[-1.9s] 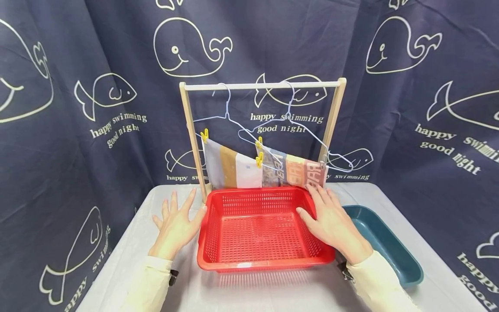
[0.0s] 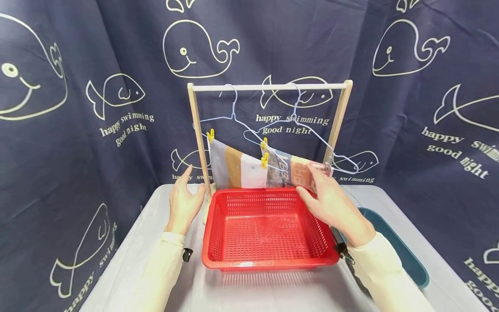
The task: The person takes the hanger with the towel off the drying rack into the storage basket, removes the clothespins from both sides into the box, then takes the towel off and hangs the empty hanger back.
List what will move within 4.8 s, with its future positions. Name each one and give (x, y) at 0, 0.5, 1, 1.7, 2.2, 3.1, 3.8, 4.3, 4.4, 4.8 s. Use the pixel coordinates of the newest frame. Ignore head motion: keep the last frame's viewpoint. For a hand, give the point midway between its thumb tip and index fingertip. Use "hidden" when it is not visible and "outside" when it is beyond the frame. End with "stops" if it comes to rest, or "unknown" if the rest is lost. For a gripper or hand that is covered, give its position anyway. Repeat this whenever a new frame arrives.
left hand: (199, 175) (204, 169) (207, 164) (207, 161) (208, 158) stops
right hand: (306, 178) (303, 167) (294, 161) (288, 159) (284, 157) (281, 157) (282, 158) (285, 155) (286, 154) (289, 149)

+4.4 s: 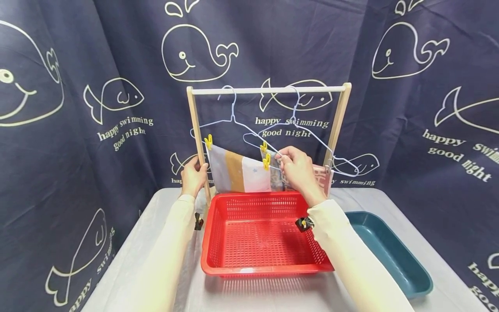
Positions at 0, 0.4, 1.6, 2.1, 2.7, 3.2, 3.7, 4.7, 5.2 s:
light blue wire hanger: (233, 120) (235, 115) (256, 111) (262, 110) (265, 105) (264, 106) (263, 116) (261, 137) (257, 149)
gray, mustard and white striped towel: (236, 172) (238, 170) (258, 171) (263, 171) (264, 173) (262, 186) (263, 193) (263, 210) (261, 221)
yellow clothespin: (267, 161) (270, 158) (298, 156) (306, 156) (313, 154) (316, 155) (316, 162) (313, 178) (310, 187)
yellow clothespin: (209, 142) (210, 137) (223, 138) (225, 139) (224, 137) (219, 142) (219, 154) (217, 177) (216, 189)
left hand: (208, 160) (208, 160) (208, 160) (208, 161) (208, 162) (192, 153) (182, 141) (202, 161) (205, 174)
right hand: (285, 157) (289, 152) (320, 148) (330, 148) (338, 143) (340, 143) (340, 151) (333, 165) (329, 175)

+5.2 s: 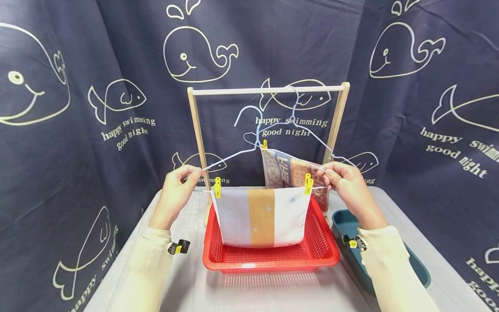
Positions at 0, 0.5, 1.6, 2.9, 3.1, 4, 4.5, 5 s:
light blue wire hanger: (257, 147) (258, 153) (256, 158) stops
yellow clothespin: (218, 187) (218, 191) (216, 196) stops
left hand: (206, 172) (205, 178) (202, 184) stops
right hand: (327, 172) (326, 177) (343, 173) (312, 185) stops

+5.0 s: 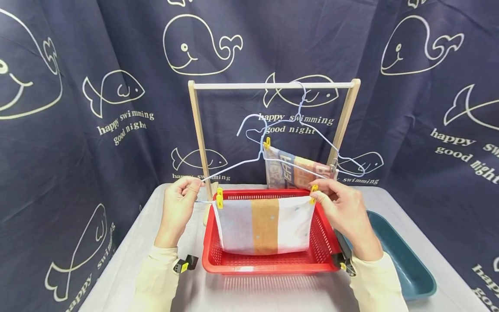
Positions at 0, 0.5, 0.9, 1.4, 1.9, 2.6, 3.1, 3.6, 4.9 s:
yellow clothespin: (313, 193) (315, 194) (315, 197) (316, 198) (316, 198) (320, 197) (323, 188) (328, 186) (370, 188)
right hand: (318, 190) (320, 190) (321, 190) (322, 189) (322, 189) (326, 188) (329, 187) (333, 184) (376, 183)

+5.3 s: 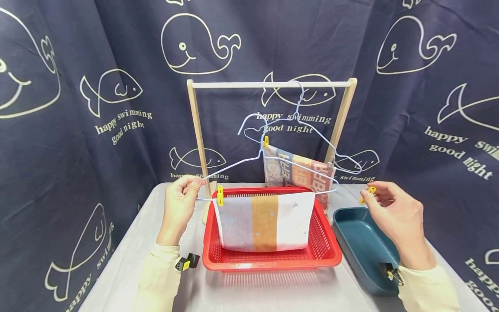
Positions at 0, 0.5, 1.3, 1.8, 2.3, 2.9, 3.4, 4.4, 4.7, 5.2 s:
yellow clothespin: (368, 193) (363, 207) (363, 225) (362, 227) (348, 240) stops
right hand: (372, 189) (369, 202) (369, 221) (367, 223) (367, 223) (367, 218) (361, 203) (313, 189) (298, 186) (276, 183)

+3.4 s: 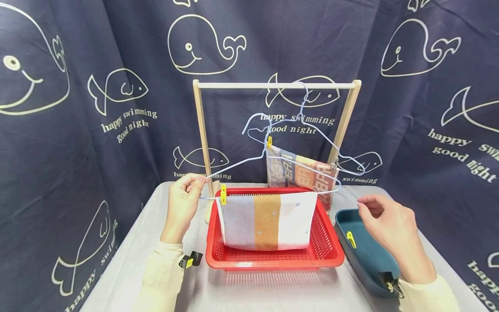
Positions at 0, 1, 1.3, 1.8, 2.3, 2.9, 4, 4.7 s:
gray, mustard and white striped towel: (267, 222) (268, 222) (268, 222) (268, 222) (268, 224) (267, 228) (263, 232) (262, 232)
right hand: (364, 204) (317, 189) (302, 185) (280, 183) (257, 181) (237, 187) (228, 194) (230, 194)

